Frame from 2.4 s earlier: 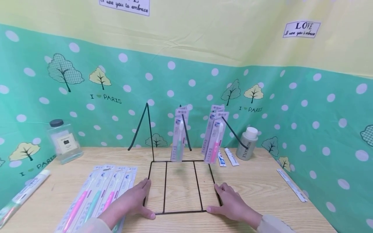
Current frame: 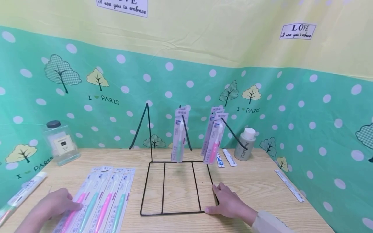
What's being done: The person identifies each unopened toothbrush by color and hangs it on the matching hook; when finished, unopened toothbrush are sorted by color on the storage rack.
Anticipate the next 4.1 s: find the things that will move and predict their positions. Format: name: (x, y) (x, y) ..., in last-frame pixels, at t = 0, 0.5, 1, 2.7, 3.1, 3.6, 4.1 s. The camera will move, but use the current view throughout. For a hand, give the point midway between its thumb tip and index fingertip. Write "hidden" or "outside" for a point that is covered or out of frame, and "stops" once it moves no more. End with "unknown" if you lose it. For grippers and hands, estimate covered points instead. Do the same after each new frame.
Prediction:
pink toothbrush in blister pack: (80, 199) (99, 189) (119, 179) (228, 172) (220, 153) (217, 145) (217, 143)

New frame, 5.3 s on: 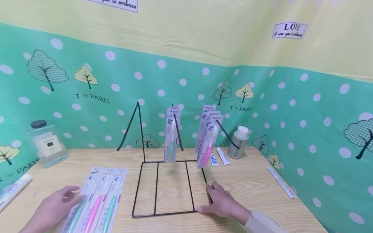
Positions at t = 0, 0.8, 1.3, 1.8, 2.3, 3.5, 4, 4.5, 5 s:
green toothbrush in blister pack: (83, 200) (83, 199) (87, 186) (131, 185) (169, 191) (173, 158) (174, 144) (174, 141) (172, 141)
left hand: (78, 193) (77, 203) (86, 184) (127, 193) (164, 205) (172, 167) (172, 152) (171, 148) (163, 155)

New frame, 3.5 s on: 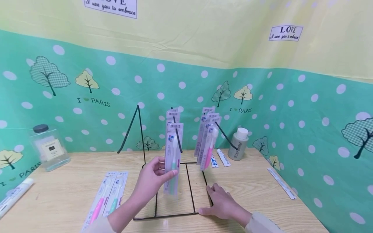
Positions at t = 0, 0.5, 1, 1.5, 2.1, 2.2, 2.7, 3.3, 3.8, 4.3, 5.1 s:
green toothbrush in blister pack: (173, 159) (174, 146) (174, 142) stops
pink toothbrush in blister pack: (100, 204) (100, 204) (100, 204) (100, 204) (100, 204) (100, 204) (100, 204) (100, 203) (97, 203) (92, 197) (140, 192)
left hand: (172, 169) (172, 154) (171, 150) (163, 157) (131, 173) (122, 177) (97, 200) (95, 206) (95, 207) (91, 194) (140, 198)

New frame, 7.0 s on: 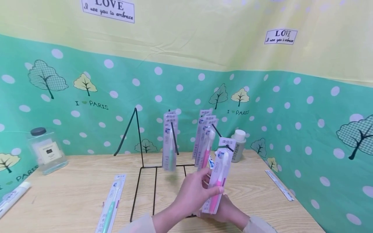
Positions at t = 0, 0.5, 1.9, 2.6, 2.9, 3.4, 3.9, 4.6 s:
pink toothbrush in blister pack: (220, 177) (213, 162) (208, 149) stops
green toothbrush in blister pack: (112, 206) (112, 206) (112, 206) (112, 206) (112, 206) (112, 206) (112, 206) (102, 208)
left hand: (219, 187) (212, 171) (197, 167) (159, 181) (131, 184) (103, 193) (104, 197) (109, 203)

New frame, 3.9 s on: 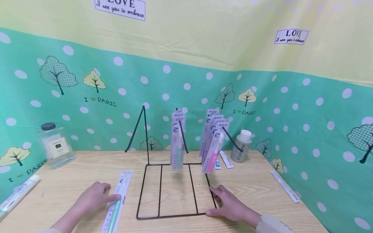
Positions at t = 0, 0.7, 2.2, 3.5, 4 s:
green toothbrush in blister pack: (118, 203) (120, 203) (150, 186) (189, 178) (186, 165)
left hand: (111, 193) (116, 199) (144, 183) (185, 180) (181, 164)

